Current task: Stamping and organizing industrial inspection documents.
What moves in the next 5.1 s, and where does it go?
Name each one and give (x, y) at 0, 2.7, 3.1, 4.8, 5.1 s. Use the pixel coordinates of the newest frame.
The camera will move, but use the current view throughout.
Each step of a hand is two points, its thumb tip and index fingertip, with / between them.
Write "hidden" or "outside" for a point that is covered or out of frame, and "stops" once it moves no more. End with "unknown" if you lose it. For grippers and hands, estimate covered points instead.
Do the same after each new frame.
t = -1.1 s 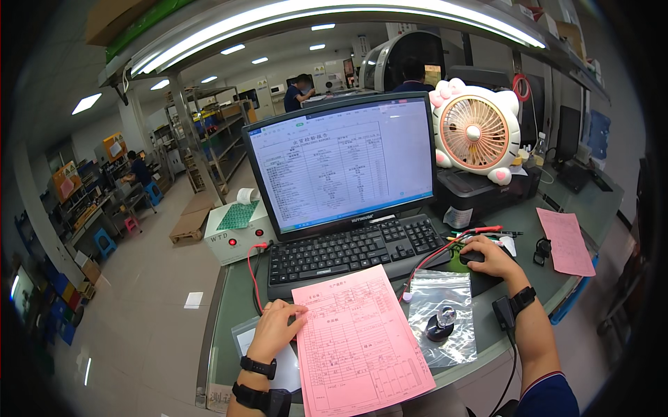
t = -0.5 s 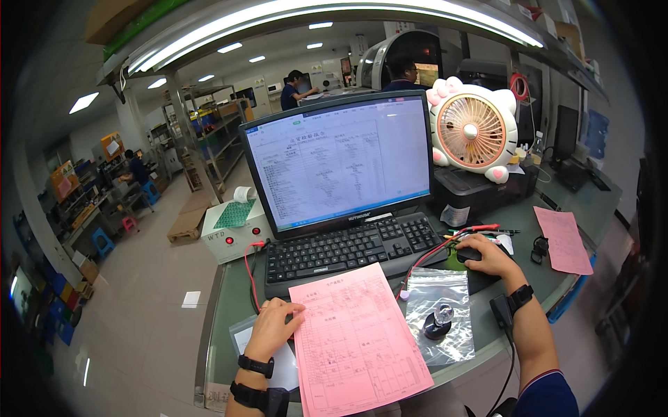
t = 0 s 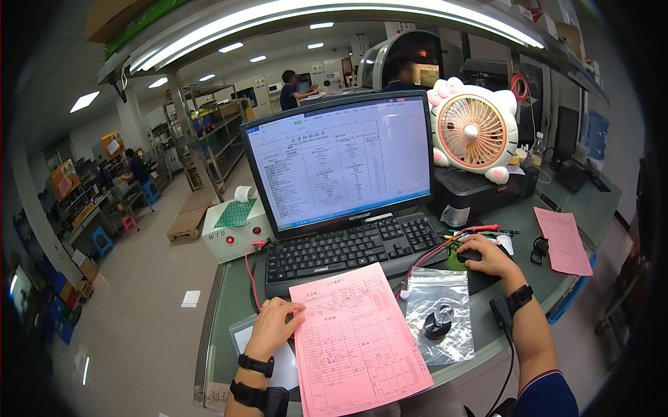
right hand: (468, 266)/(461, 252) (431, 263)/(434, 240) (454, 264)/(444, 236) (469, 264)/(463, 249) (469, 265)/(463, 249)

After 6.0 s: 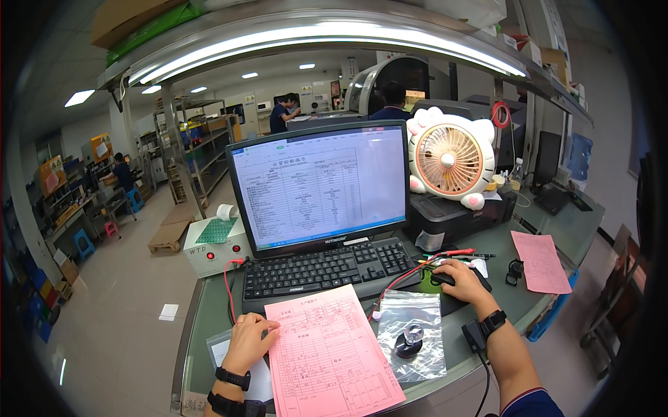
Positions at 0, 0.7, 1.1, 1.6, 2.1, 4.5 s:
right hand: (444, 288)/(436, 273) (444, 288)/(437, 273) (435, 270)/(431, 262) (415, 273)/(403, 263) (443, 282)/(443, 269) (450, 281)/(444, 263)

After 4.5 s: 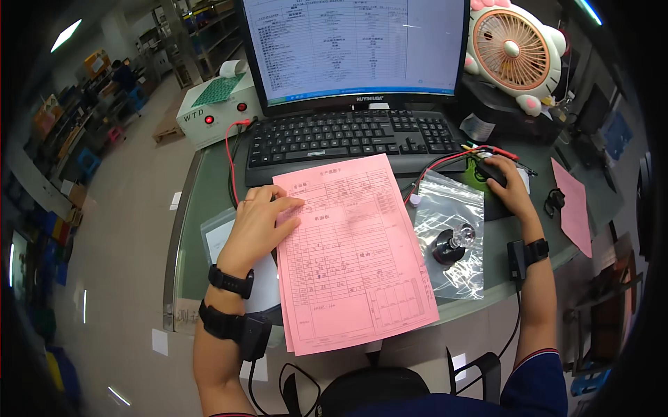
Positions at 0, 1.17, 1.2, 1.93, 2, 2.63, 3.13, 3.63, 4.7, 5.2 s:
black computer mouse: (493, 173) (493, 182) (494, 181) (493, 179) (493, 179) (494, 177) (494, 178) (494, 178) (506, 178) (506, 178)

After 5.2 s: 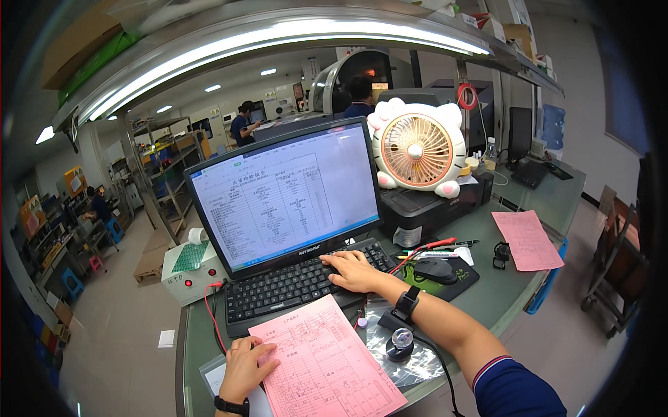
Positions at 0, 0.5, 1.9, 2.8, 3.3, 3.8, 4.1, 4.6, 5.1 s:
right hand: (331, 278)/(323, 257) (332, 278)/(323, 256) (340, 276)/(332, 252) (390, 256)/(384, 260) (401, 253)/(389, 247) (429, 265)/(425, 256) (427, 274)/(423, 259) (430, 275)/(426, 257) (430, 283)/(422, 266)

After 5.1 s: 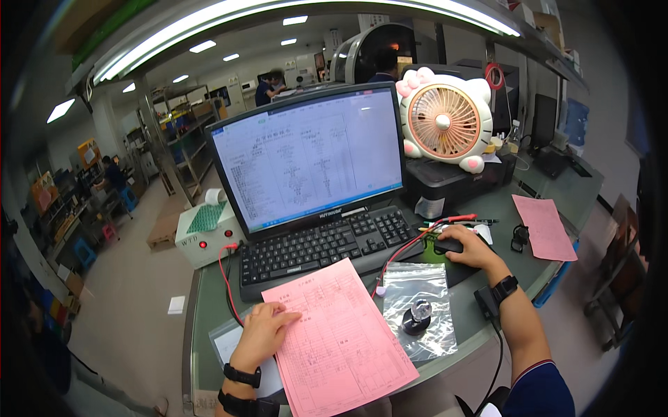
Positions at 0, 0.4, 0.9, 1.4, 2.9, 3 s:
black computer mouse: (452, 245) (450, 245) (455, 234) (458, 233) (444, 244) (448, 244)
left hand: (286, 327)/(297, 318) (284, 328)/(295, 317) (296, 318)/(305, 311) (296, 319)/(306, 311) (288, 326)/(295, 315) (290, 325)/(296, 314)
right hand: (448, 257)/(442, 239) (447, 256)/(440, 241) (464, 245)/(454, 229) (466, 244)/(454, 228) (439, 255)/(432, 240) (444, 255)/(437, 239)

